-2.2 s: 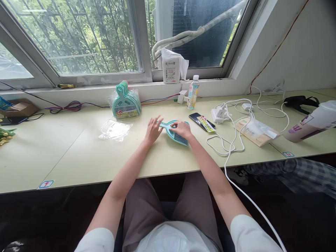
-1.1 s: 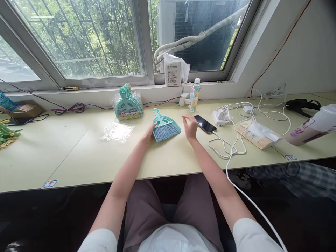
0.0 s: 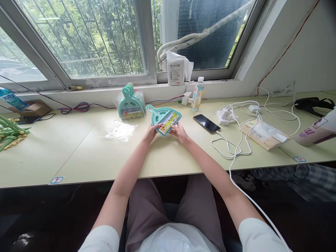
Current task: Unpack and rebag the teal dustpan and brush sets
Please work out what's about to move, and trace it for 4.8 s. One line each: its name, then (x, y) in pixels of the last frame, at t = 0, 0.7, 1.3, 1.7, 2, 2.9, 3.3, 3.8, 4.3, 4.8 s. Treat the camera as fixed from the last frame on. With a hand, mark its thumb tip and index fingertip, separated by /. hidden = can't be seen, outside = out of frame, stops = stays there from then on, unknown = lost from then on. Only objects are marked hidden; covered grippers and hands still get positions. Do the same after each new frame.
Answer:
teal dustpan and brush set: (165, 119) (171, 119) (172, 122) (174, 124) (172, 124) (168, 125) (171, 116) (170, 118) (172, 115) (167, 118)
yellow printed label card: (169, 124) (174, 122) (177, 124) (179, 125) (177, 125) (172, 126) (176, 120) (175, 120) (178, 119) (174, 122)
clear plastic bag: (121, 131) (129, 127) (146, 127) (144, 126) (142, 126) (147, 118) (152, 108) (150, 107) (155, 104) (150, 107)
left hand: (162, 124)/(161, 120) (144, 130)/(148, 126) (155, 128)/(152, 124) (152, 128)/(152, 127) (148, 130)/(153, 127) (153, 125)/(158, 119) (147, 117)/(140, 114) (156, 121)/(150, 113) (163, 131)/(162, 114) (163, 134)/(165, 123)
right hand: (170, 125)/(171, 121) (176, 125)/(177, 121) (178, 126)/(179, 122) (182, 126)/(181, 123) (180, 127)/(179, 123) (175, 128)/(175, 123) (178, 122)/(179, 118) (176, 124)/(177, 119) (179, 122)/(180, 117) (177, 124)/(175, 119)

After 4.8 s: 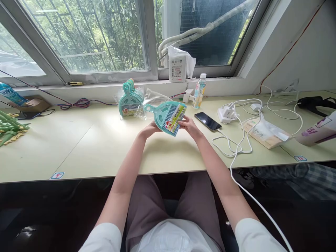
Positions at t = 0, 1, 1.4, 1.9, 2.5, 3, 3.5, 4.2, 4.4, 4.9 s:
teal dustpan and brush set: (168, 115) (169, 114) (169, 114) (171, 112) (174, 110) (172, 114) (173, 111) (175, 110) (175, 109) (178, 109)
clear plastic bag: (151, 104) (148, 103) (155, 104) (158, 105) (164, 104) (163, 105) (166, 102) (169, 103) (168, 100) (172, 102)
left hand: (164, 131)/(166, 121) (147, 113)/(148, 107) (157, 116)/(158, 111) (163, 119)/(166, 117) (171, 120)/(163, 114) (167, 121)/(169, 117) (169, 123)/(172, 116) (170, 120)/(157, 110) (171, 119)/(158, 111) (173, 121)/(164, 110)
right hand: (179, 121)/(176, 116) (177, 120)/(177, 115) (176, 121)/(176, 115) (176, 120)/(179, 114) (178, 119)/(182, 111) (174, 122)/(178, 115) (176, 120)/(180, 115) (179, 119)/(184, 113) (179, 119)/(184, 113) (182, 116)/(182, 114)

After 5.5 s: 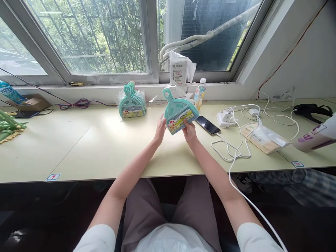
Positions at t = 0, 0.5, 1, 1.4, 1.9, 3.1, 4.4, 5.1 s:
clear plastic bag: (174, 104) (172, 106) (176, 109) (177, 111) (174, 110) (177, 111) (176, 115) (176, 116)
left hand: (167, 119)/(168, 114) (173, 124)/(175, 119) (175, 127)/(174, 120) (176, 128)/(175, 120) (172, 126)/(172, 119) (173, 125)/(175, 119) (169, 121)/(172, 118) (170, 122)/(170, 118)

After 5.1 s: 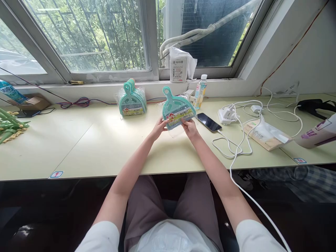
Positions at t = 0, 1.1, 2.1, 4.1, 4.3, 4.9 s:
teal dustpan and brush set: (177, 109) (171, 110) (171, 118) (177, 117) (179, 113) (180, 106)
yellow printed label card: (180, 116) (174, 115) (172, 122) (178, 121) (181, 117) (178, 113)
clear plastic bag: (177, 113) (171, 112) (171, 119) (179, 118) (181, 115) (179, 111)
left hand: (170, 119)/(170, 115) (165, 121)/(163, 113) unknown
right hand: (181, 119)/(182, 114) (182, 118)/(181, 118) (185, 118)/(183, 119) (186, 121)/(190, 115) (187, 115)/(191, 109) (180, 113)/(180, 110)

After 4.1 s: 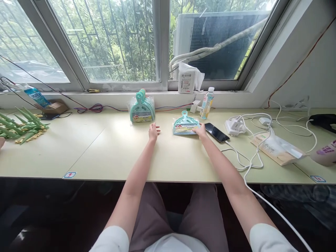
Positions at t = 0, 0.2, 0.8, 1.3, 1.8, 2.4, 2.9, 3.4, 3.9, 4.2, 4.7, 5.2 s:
teal dustpan and brush set: (186, 125) (187, 122) (194, 117) stops
yellow printed label card: (185, 129) (188, 126) (187, 121) stops
clear plastic bag: (186, 126) (188, 123) (187, 119) stops
teal dustpan: (142, 111) (142, 111) (142, 111) (142, 111) (145, 113) (169, 120) (179, 125) (184, 124) (183, 124) (182, 125) (174, 128) (177, 135)
teal brush with blue bristles: (142, 113) (142, 113) (142, 113) (142, 113) (146, 115) (170, 121) (180, 125) (184, 124) (182, 124) (182, 125) (174, 130) (177, 136)
yellow printed label card: (142, 118) (142, 118) (142, 118) (142, 118) (149, 122) (175, 125) (185, 129) (190, 127) (187, 128) (187, 128) (187, 129) (236, 141)
clear plastic bag: (142, 111) (142, 111) (142, 111) (142, 111) (146, 116) (171, 122) (179, 125) (144, 120) (145, 124) (125, 133) stops
left hand: (154, 123)/(156, 124) (156, 124)/(158, 125) (153, 128)/(150, 125) (135, 119)/(128, 116) (145, 119)/(141, 116) (168, 126)/(164, 122) (168, 124)/(173, 125) (140, 119)/(144, 121) (151, 123)/(155, 123) (140, 125)/(141, 124) (167, 127)/(168, 126) (171, 126)/(173, 130)
right hand: (193, 129)/(198, 124) (194, 124)/(198, 119) (188, 122)/(187, 119) (179, 135)/(174, 134) (179, 134)/(175, 132) (182, 129)/(181, 131) (186, 127)/(189, 125) (191, 126)/(195, 124) (190, 127)/(192, 125) (190, 128)/(192, 125) (188, 128)/(189, 130) (189, 126)/(186, 131)

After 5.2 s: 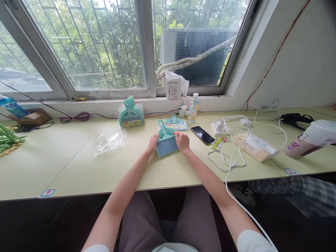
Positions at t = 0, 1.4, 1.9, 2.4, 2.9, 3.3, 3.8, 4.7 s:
teal dustpan: (167, 141) (155, 144) (165, 142) (175, 141) (180, 145) (179, 144) (180, 144) (161, 135)
teal brush with blue bristles: (166, 141) (180, 147) (182, 146) (176, 142) (180, 145) (179, 145) (180, 145) (162, 136)
left hand: (160, 132)/(162, 136) (146, 135)/(145, 139) (156, 139)/(154, 145) (161, 142)/(163, 136) (164, 144)/(168, 141) (163, 144)/(168, 144) (165, 141)/(168, 133) (156, 133)/(156, 132)
right hand: (177, 132)/(175, 136) (178, 141)/(183, 141) (177, 138)/(178, 136) (172, 142)/(173, 141) (173, 143)/(173, 141) (172, 143)/(173, 142) (173, 141)/(174, 140) (215, 138)/(218, 135)

